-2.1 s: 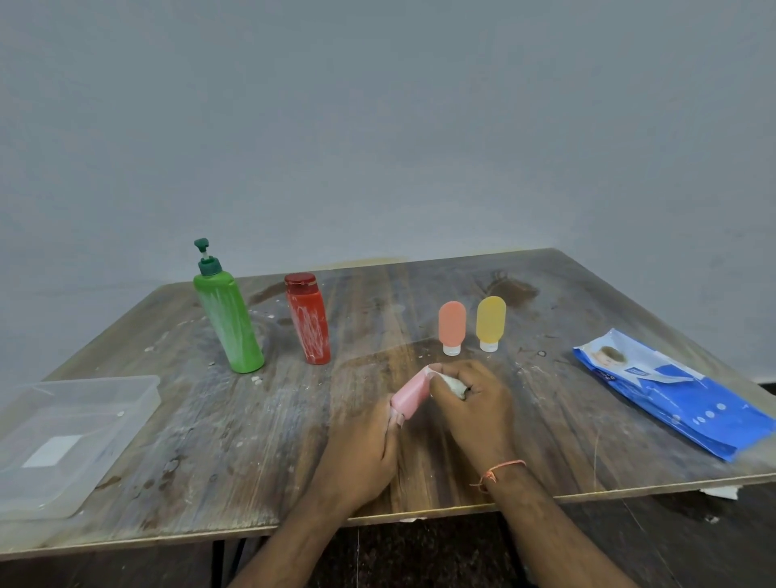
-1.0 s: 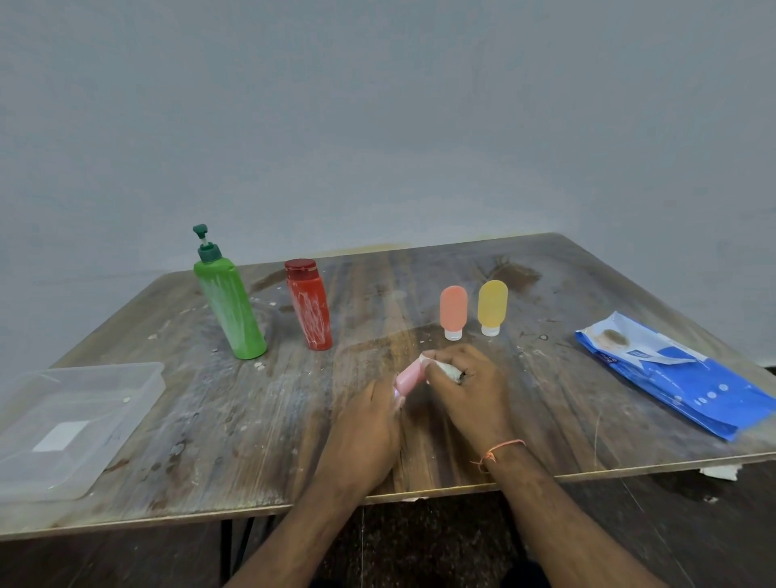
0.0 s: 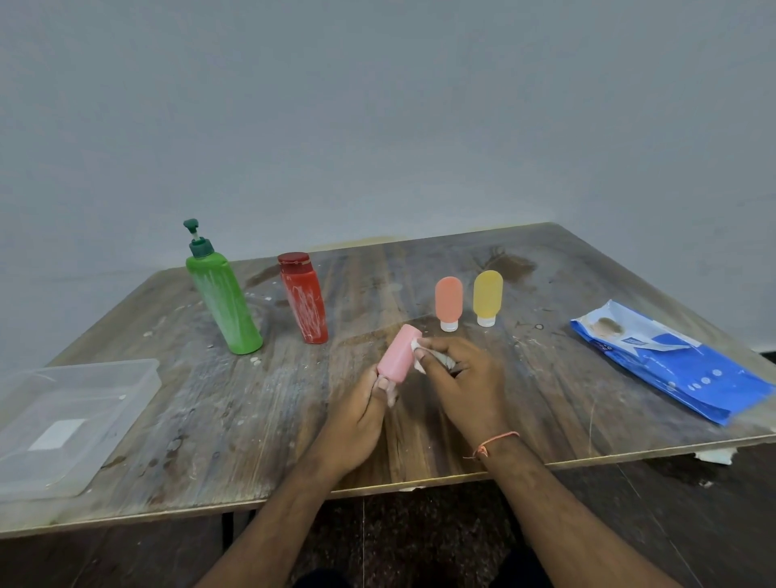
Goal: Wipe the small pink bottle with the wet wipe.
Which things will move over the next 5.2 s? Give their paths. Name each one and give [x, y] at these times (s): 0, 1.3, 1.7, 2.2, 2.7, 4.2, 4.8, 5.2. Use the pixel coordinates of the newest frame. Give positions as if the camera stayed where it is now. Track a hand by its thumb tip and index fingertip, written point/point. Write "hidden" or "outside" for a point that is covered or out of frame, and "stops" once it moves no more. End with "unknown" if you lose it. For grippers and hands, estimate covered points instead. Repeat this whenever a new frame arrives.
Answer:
white wet wipe: [433, 356] [419, 374] [417, 383] [425, 378] [416, 391] [425, 369] [431, 362] [431, 359]
left hand: [387, 378]/[395, 397] [396, 389]/[395, 361] [398, 389]/[401, 373] [403, 389]/[401, 365] [399, 395]/[393, 358] [394, 387]/[404, 369] [397, 391]/[403, 365] [400, 392]/[407, 371]
right hand: [423, 353]/[423, 340] [405, 372]/[400, 360] [404, 381]/[397, 370] [410, 376]/[408, 370] [399, 386]/[393, 377] [413, 370]/[410, 354] [418, 362]/[425, 343] [419, 360]/[422, 338]

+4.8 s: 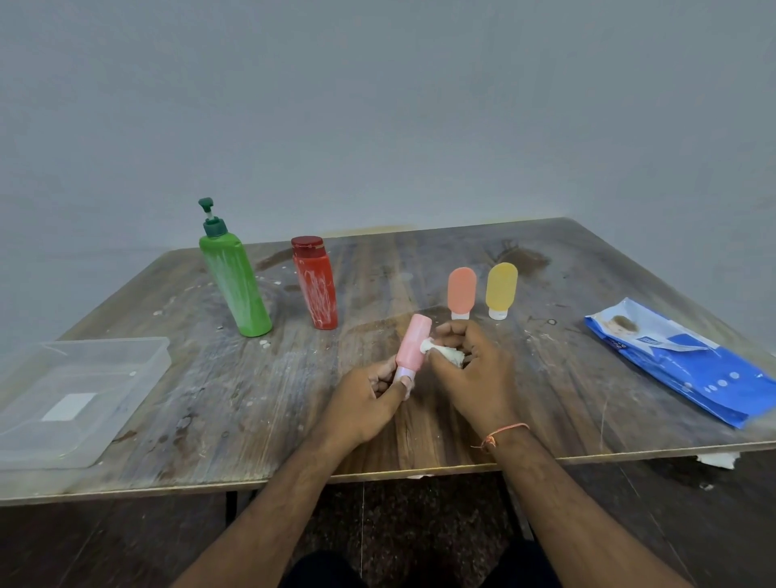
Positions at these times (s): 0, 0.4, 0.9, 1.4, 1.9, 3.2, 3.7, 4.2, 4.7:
small pink bottle: [412, 347] [414, 350] [415, 358] [414, 367] [419, 367] [414, 343] [414, 346] [415, 345] [403, 336]
white wet wipe: [444, 352] [444, 349] [436, 356] [433, 349] [438, 343] [436, 332] [430, 336] [438, 353] [422, 373]
left hand: [408, 379]/[414, 354] [410, 381]/[419, 360] [417, 377]/[422, 355] [418, 384]/[418, 355] [415, 392]/[412, 353] [402, 375]/[405, 346] [398, 370]/[414, 361] [400, 373]/[418, 377] [393, 365]/[413, 367]
right hand: [430, 351]/[438, 332] [431, 350]/[436, 327] [425, 358]/[428, 331] [428, 355]/[430, 329] [433, 347]/[437, 327] [440, 339]/[440, 323] [439, 345]/[436, 328] [440, 340]/[437, 332] [420, 361]/[416, 357]

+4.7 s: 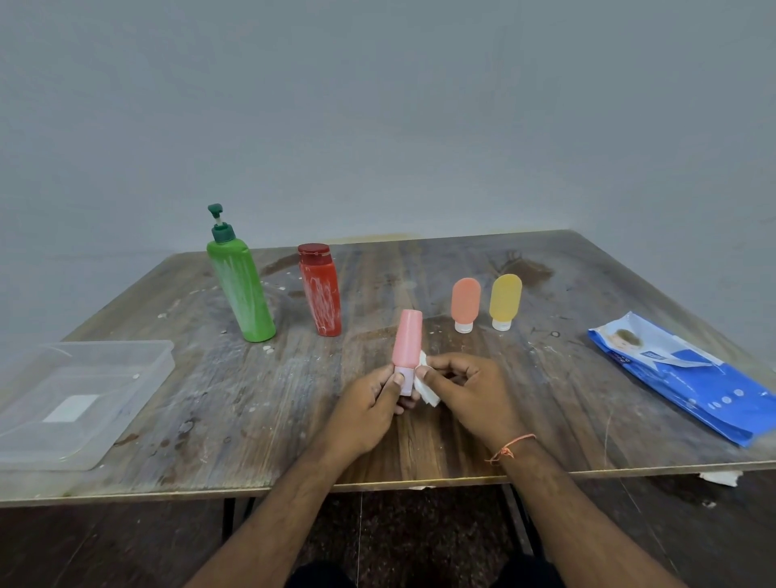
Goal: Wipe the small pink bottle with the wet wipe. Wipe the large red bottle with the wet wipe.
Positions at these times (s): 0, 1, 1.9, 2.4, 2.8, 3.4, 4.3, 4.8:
small pink bottle: [407, 346] [384, 343] [385, 343] [392, 349] [391, 349] [394, 349] [429, 302] [430, 302]
white wet wipe: [426, 383] [404, 388] [402, 386] [413, 380] [414, 380] [463, 411] [493, 417] [493, 417]
left hand: [397, 374]/[417, 376] [398, 367]/[411, 365] [387, 363]/[397, 363] [390, 365]/[402, 359] [395, 368]/[399, 359] [404, 370]/[397, 353] [435, 327]/[422, 307] [440, 330]/[415, 296]
right hand: [424, 370]/[420, 367] [411, 386]/[404, 385] [408, 386]/[402, 380] [419, 379]/[413, 366] [419, 378]/[411, 366] [460, 400]/[455, 396] [489, 403]/[487, 404] [492, 404]/[487, 404]

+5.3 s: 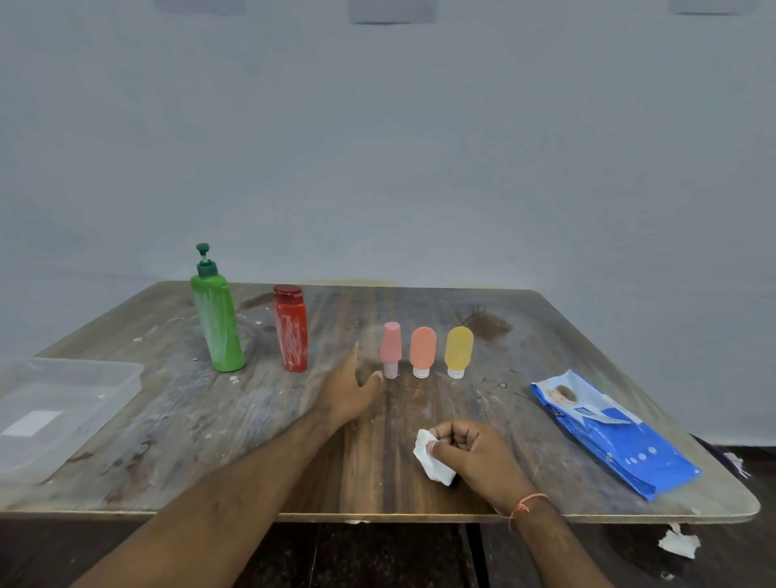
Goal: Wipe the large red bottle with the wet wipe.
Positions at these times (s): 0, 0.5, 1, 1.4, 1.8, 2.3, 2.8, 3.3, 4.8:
white wet wipe: [430, 457] [429, 458] [430, 456] [427, 457] [388, 449] [357, 412] [345, 420] [352, 423] [338, 423]
large red bottle: [291, 329] [291, 326] [291, 333] [320, 359] [325, 368] [323, 369] [324, 370] [327, 370] [336, 369]
left hand: [380, 371]/[354, 340] [292, 355]/[267, 341] [300, 346]/[293, 337] [304, 352]/[333, 356] [297, 346]/[352, 364] [299, 344]/[347, 366] [302, 344]/[349, 367] [304, 346]/[351, 369] [318, 346]/[359, 372]
right hand: [430, 444]/[426, 445] [426, 446]/[422, 445] [427, 444]/[423, 443] [426, 445]/[421, 445] [388, 438]/[384, 437] [351, 410]/[350, 405] [342, 422]/[338, 414] [348, 419]/[347, 418] [336, 423]/[329, 419]

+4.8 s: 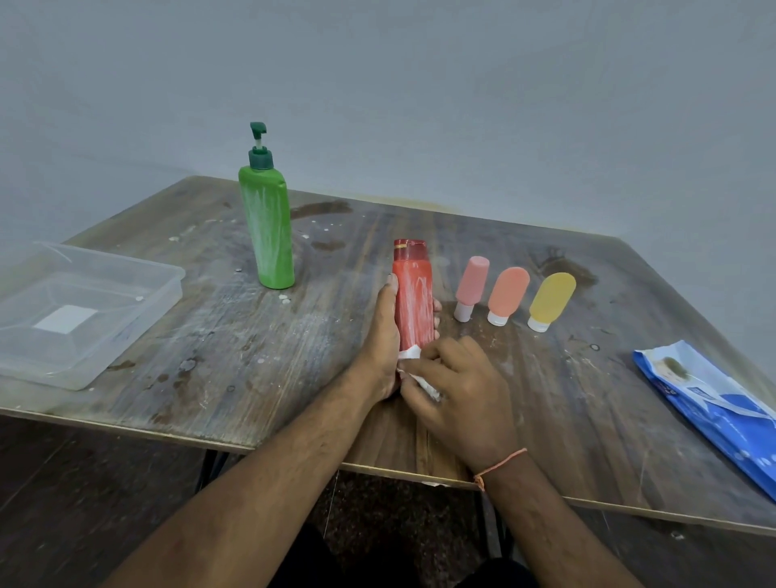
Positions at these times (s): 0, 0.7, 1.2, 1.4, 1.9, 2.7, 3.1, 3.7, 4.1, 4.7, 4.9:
white wet wipe: [417, 370] [431, 369] [453, 357] [448, 360] [451, 354] [443, 365] [444, 364] [427, 368] [433, 365] [431, 363] [432, 356]
large red bottle: [413, 306] [409, 309] [411, 310] [410, 310] [415, 312] [419, 313] [421, 311] [425, 310] stops
left hand: [399, 275]/[443, 313] [389, 276]/[442, 306] [387, 276]/[449, 306] [388, 276]/[450, 308] [393, 278]/[446, 304] [400, 277]/[446, 310] [403, 277]/[447, 310] [409, 281]/[451, 312] stops
right hand: [414, 370]/[406, 364] [425, 363]/[421, 358] [444, 350]/[442, 348] [439, 357]/[437, 352] [441, 351]/[438, 342] [433, 358]/[430, 349] [435, 356]/[431, 347] [425, 363]/[419, 353] [430, 357]/[423, 349] [425, 358]/[419, 352] [431, 353]/[425, 343]

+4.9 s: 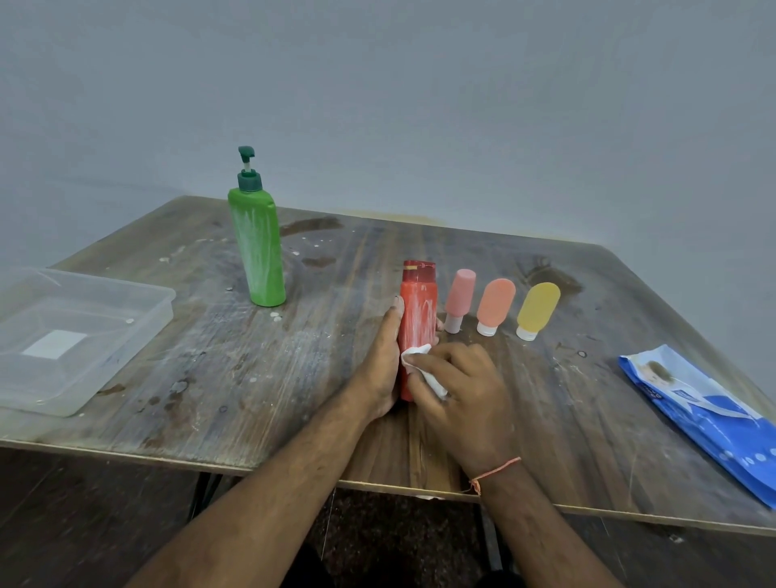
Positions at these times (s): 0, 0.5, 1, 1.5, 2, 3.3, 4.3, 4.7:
white wet wipe: [422, 370] [435, 373] [439, 372] [453, 365] [448, 370] [440, 364] [425, 362] [422, 350]
right hand: [421, 366]/[415, 356] [429, 366]/[423, 356] [431, 365]/[426, 355] [443, 355]/[439, 348] [435, 362]/[433, 354] [428, 358]/[425, 346] [415, 354]/[411, 346] [413, 343]/[408, 336]

